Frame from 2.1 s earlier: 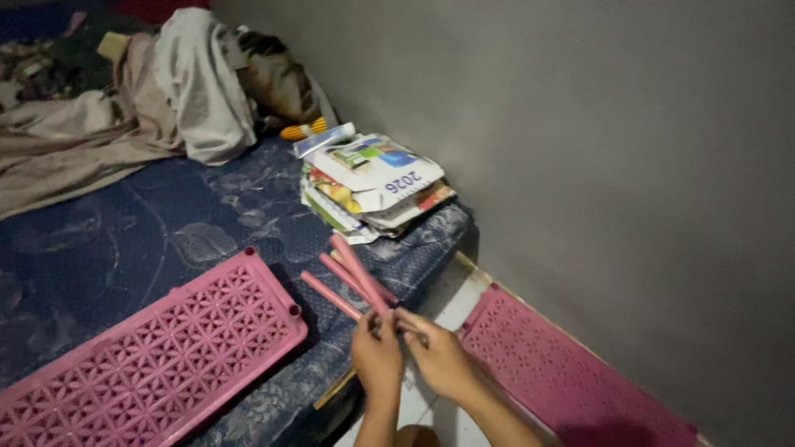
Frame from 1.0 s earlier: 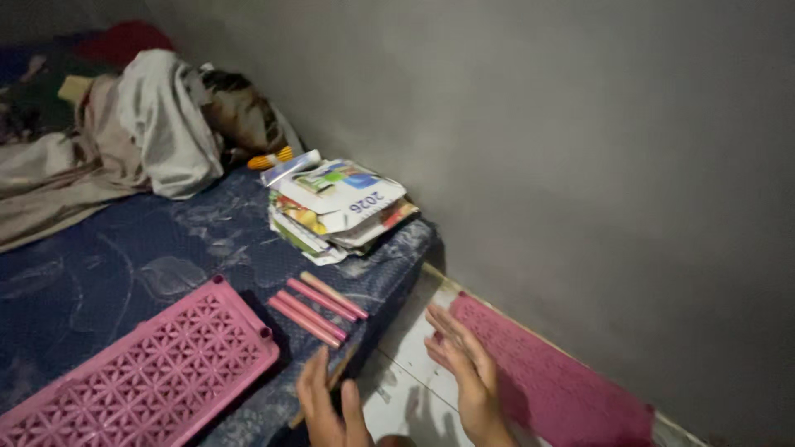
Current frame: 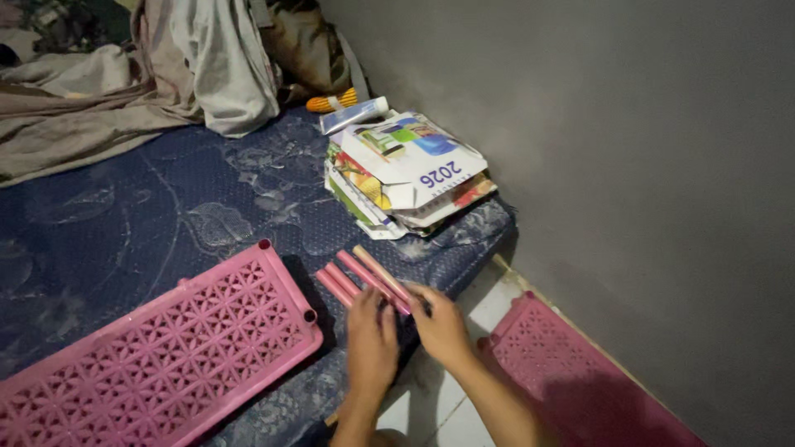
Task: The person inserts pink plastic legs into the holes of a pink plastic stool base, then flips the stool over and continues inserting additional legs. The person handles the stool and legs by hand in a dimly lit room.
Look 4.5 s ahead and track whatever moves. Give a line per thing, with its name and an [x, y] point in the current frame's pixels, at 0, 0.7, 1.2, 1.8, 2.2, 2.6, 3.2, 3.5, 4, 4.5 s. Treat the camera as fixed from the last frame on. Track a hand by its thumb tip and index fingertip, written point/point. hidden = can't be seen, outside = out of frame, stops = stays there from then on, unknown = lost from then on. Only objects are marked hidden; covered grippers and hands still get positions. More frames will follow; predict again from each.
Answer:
faded pink plastic leg tube: [384, 274] [391, 266] [524, 267] outside [763, 377] [673, 326] [605, 264] [585, 265] [567, 258] [567, 258]
left hand: [389, 307]/[376, 287] [397, 320]/[387, 295] [494, 318]/[495, 293] [692, 407]/[700, 379] [648, 385]/[648, 361] [592, 345]/[594, 324] [549, 295]/[555, 279] [530, 284]/[530, 266] [547, 283]/[542, 271] [548, 280]/[546, 269]
right hand: [413, 299]/[411, 285] [408, 292]/[409, 289] [501, 307]/[513, 283] [758, 384]/[757, 370] [718, 370]/[725, 355] [646, 319]/[640, 314] [601, 261]/[601, 255] [577, 269]/[580, 263] [560, 260]/[564, 256] [559, 265]/[563, 266]

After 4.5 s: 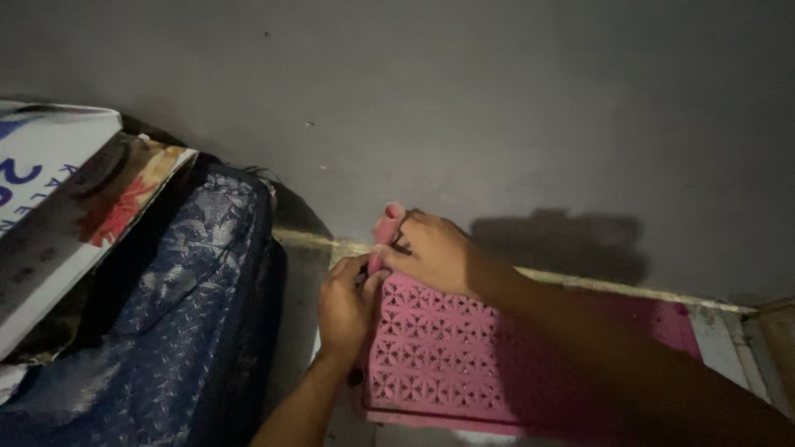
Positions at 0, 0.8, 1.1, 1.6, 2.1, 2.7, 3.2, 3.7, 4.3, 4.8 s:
faded pink plastic leg tube: [385, 237] [393, 233] [373, 245] [379, 241] [371, 235] [377, 236] [368, 228] [376, 230] [371, 226] [369, 228]
right hand: [380, 254]/[388, 247] [383, 255]/[386, 247] [363, 267]/[373, 247] [348, 208]/[366, 234] [340, 222]/[365, 242] [348, 228]/[360, 250] [338, 228]/[370, 238] [336, 245]/[361, 259] [339, 240]/[361, 252] [330, 243]/[354, 251]

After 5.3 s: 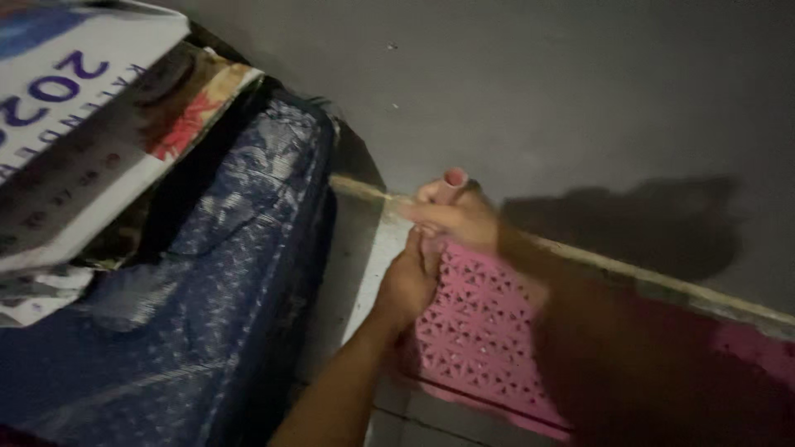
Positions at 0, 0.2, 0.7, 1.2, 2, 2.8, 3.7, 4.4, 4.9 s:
faded pink plastic leg tube: [445, 199] [448, 195] [451, 181] [458, 192] [456, 193] [450, 201] [452, 209] stops
left hand: [439, 243]/[416, 223] [444, 236]/[436, 217] [447, 241]/[434, 220] [444, 240]/[431, 219] [448, 248]/[427, 214] [444, 246]/[424, 221] [317, 358]/[303, 313] outside outside
right hand: [406, 197]/[427, 212] [420, 185]/[432, 198] [410, 185]/[441, 208] [409, 200]/[437, 216] [433, 173]/[440, 186] [404, 196]/[426, 219] [233, 265]/[246, 202] outside/[9, 443] [21, 410]/[39, 336]

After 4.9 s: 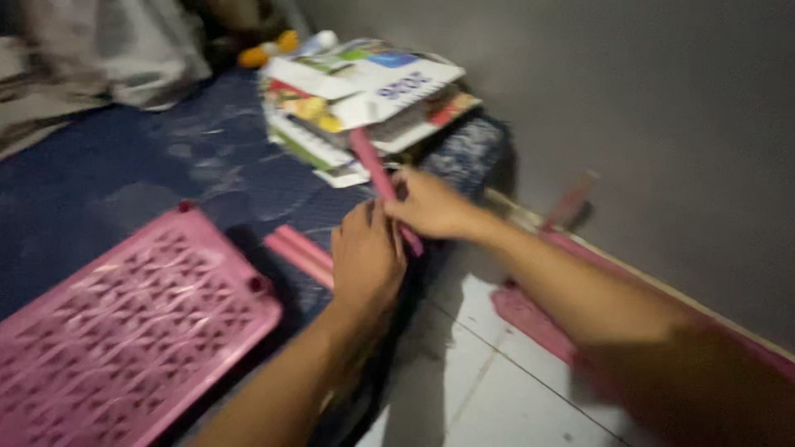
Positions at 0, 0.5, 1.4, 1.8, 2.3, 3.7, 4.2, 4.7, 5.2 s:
pink plastic leg tube: [385, 190] [564, 236] [537, 262] [533, 261] [530, 267] [539, 260] [540, 249] [557, 264] [533, 257]
left hand: [396, 228]/[388, 206] [541, 279]/[533, 259] [515, 301]/[512, 282] [518, 305]/[508, 284] [512, 300]/[507, 290] [510, 293]/[498, 284] [509, 299]/[499, 276] [509, 292]/[499, 277] [510, 291]/[498, 285]
right hand: [386, 206]/[389, 187] [554, 243]/[556, 247] [528, 274]/[528, 268] [517, 276]/[541, 264] [502, 271]/[510, 287] [497, 258]/[509, 277] [505, 235]/[505, 251] [515, 241]/[515, 247] [503, 251]/[507, 266]

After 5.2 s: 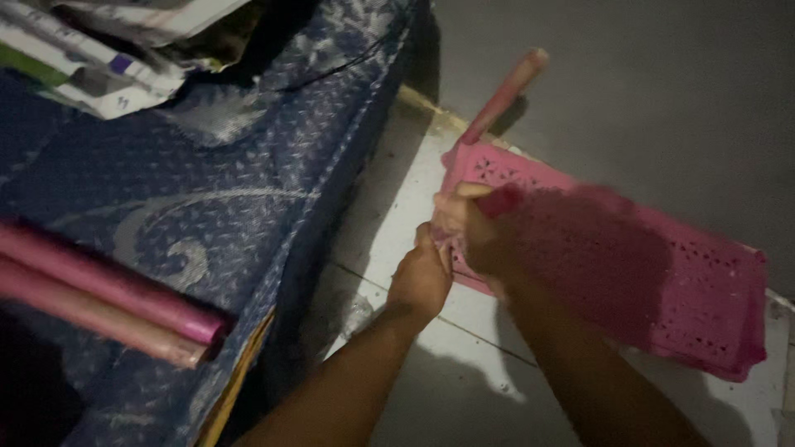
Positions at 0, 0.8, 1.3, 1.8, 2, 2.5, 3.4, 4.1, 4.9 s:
pink plastic leg tube: [486, 210] [485, 214] [490, 225] [500, 200] [486, 202] [484, 200] [487, 219] [489, 223] [500, 199]
left hand: [448, 244]/[431, 232] [441, 245]/[428, 229] [438, 252]/[429, 232] [441, 251]/[421, 223] [438, 245]/[422, 227] [460, 253]/[433, 234] [464, 270]/[439, 235] [466, 248]/[441, 236] [469, 244]/[449, 221]
right hand: [444, 200]/[449, 221] [414, 215]/[427, 225] [423, 196]/[433, 214] [458, 170]/[453, 197] [436, 176]/[442, 205] [440, 188]/[454, 223] [454, 187]/[456, 218] [449, 205]/[465, 230] [463, 182]/[461, 210]

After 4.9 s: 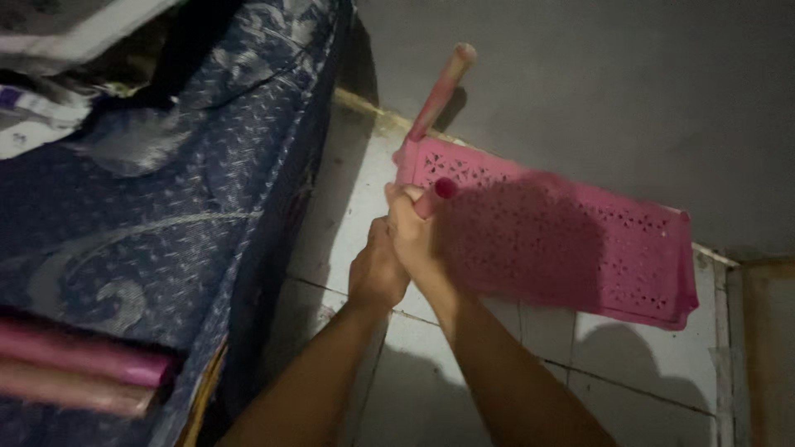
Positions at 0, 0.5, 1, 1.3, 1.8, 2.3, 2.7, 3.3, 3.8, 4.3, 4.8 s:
pink plastic leg tube: [429, 204] [424, 225] [367, 229] [367, 229] [367, 229] [367, 229] [367, 229] hidden hidden hidden hidden
pink plastic leg tube: [77, 353] [77, 353] [77, 353] outside outside outside outside outside [789, 310] [783, 312] [772, 298]
left hand: [409, 248]/[390, 228] [403, 257]/[395, 245] [33, 168]/[51, 148] outside outside outside outside [782, 332]/[790, 313] [759, 329]/[753, 316] [743, 337]/[755, 322] [749, 336]/[742, 329]
right hand: [392, 192]/[394, 218] [389, 183]/[409, 176] outside [23, 271]/[8, 235] [17, 174]/[30, 157] outside outside outside outside [780, 283]/[776, 315] [747, 282]/[765, 310]

